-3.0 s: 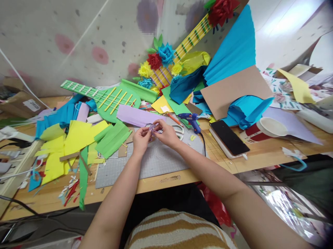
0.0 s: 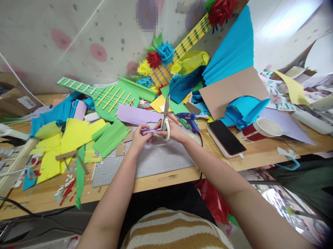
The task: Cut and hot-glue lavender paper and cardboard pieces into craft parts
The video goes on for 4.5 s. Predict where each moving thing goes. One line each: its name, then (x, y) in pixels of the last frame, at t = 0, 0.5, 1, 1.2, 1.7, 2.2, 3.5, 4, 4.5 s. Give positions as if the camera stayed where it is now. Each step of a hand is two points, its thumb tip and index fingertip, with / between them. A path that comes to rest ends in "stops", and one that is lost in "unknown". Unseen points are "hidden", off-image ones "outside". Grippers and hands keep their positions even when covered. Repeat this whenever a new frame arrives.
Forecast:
white-handled scissors: (166, 118) (167, 118) (160, 120) (162, 119) (162, 118) (161, 119) (168, 132) stops
right hand: (156, 134)/(157, 129) (159, 134)/(161, 127) (154, 132)/(157, 126) (155, 129)/(159, 125) (154, 128)/(159, 124) (154, 127)/(158, 124) (170, 135)/(174, 132) (168, 138)/(176, 137) (169, 137)/(175, 134)

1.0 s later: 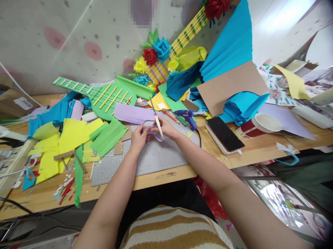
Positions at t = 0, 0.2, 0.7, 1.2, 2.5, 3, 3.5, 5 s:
white-handled scissors: (157, 118) (159, 117) (159, 116) (158, 118) (166, 130) stops
right hand: (151, 131)/(155, 124) (153, 128)/(157, 123) (152, 126)/(157, 122) (152, 125)/(156, 122) (168, 133)/(172, 130) (166, 136)/(174, 134) (167, 135)/(173, 132) (169, 133)/(175, 130)

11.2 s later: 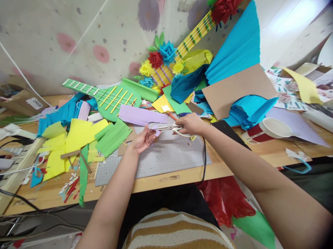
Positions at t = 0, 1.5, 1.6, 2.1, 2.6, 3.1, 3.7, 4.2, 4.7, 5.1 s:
white-handled scissors: (173, 128) hidden hidden (170, 137) stops
blue hot glue gun: (191, 114) (191, 114) (191, 114) (191, 114) (191, 114) (190, 114) (176, 120) (175, 121) stops
small lavender paper strip: (153, 130) (153, 133) (152, 134) (155, 137) (149, 135) (151, 137) (156, 140) (156, 140) (159, 137) (159, 137)
left hand: (147, 126)/(154, 129) (151, 128)/(150, 131) (152, 129)/(150, 132) (156, 133)/(153, 136) (144, 127)/(143, 128) (152, 128)/(150, 129) (162, 133)/(161, 132) (155, 125)/(160, 126) (164, 129)/(162, 130) (165, 132)/(162, 130)
right hand: (173, 133)/(181, 129) (157, 133)/(157, 127) (158, 133)/(157, 128) (160, 132)/(158, 131) (182, 136)/(185, 137) (184, 116)/(186, 118) (168, 133)/(170, 123) (165, 131)/(169, 125) stops

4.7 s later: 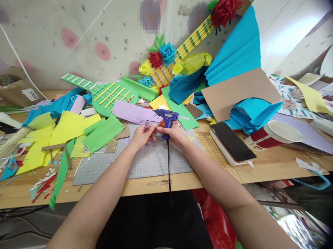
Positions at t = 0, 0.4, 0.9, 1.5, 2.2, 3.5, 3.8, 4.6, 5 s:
blue hot glue gun: (168, 118) (168, 117) (168, 117) (172, 122) (171, 123) (170, 122) (171, 121) (173, 119) (188, 111)
small lavender paper strip: (151, 135) (152, 135) (149, 133) (147, 132) (147, 131) (148, 129) (148, 126) stops
left hand: (158, 126)/(156, 129) (159, 130)/(156, 128) (151, 130)/(152, 128) (144, 129)/(147, 130) (145, 129)/(148, 129) (145, 129)/(148, 129) (145, 129)/(147, 129) (152, 130)/(149, 132) (149, 129)/(147, 129)
right hand: (157, 129)/(161, 125) (157, 128)/(162, 124) (161, 126)/(165, 123) (165, 126)/(173, 132) (165, 128)/(174, 133) (164, 126)/(172, 133) (165, 125)/(173, 132) (167, 122)/(172, 130) (181, 115)/(184, 119)

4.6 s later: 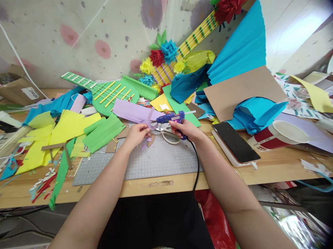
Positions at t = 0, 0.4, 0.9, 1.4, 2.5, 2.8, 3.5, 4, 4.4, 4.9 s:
blue hot glue gun: (174, 118) (190, 111) (189, 114) (188, 117) stops
small lavender paper strip: (149, 127) (148, 125) (147, 123) (156, 124) (159, 128) (157, 128) (156, 128) (156, 128) (154, 133) (154, 128)
left hand: (153, 130)/(150, 132) (149, 128)/(148, 129) (150, 127)/(148, 128) (160, 131)/(155, 131) (160, 134)/(156, 134) (160, 133)/(155, 133) (159, 129)/(156, 132) (159, 130)/(154, 135) (155, 128)/(153, 133) (158, 128)/(156, 131)
right hand: (169, 121)/(174, 129) (182, 114)/(185, 119) (183, 115)/(190, 113) (155, 130)/(161, 114) (161, 123)/(166, 123) (159, 129)/(163, 125) (159, 130)/(159, 127) (159, 133)/(157, 129) (158, 134)/(158, 130) (160, 131)/(160, 127)

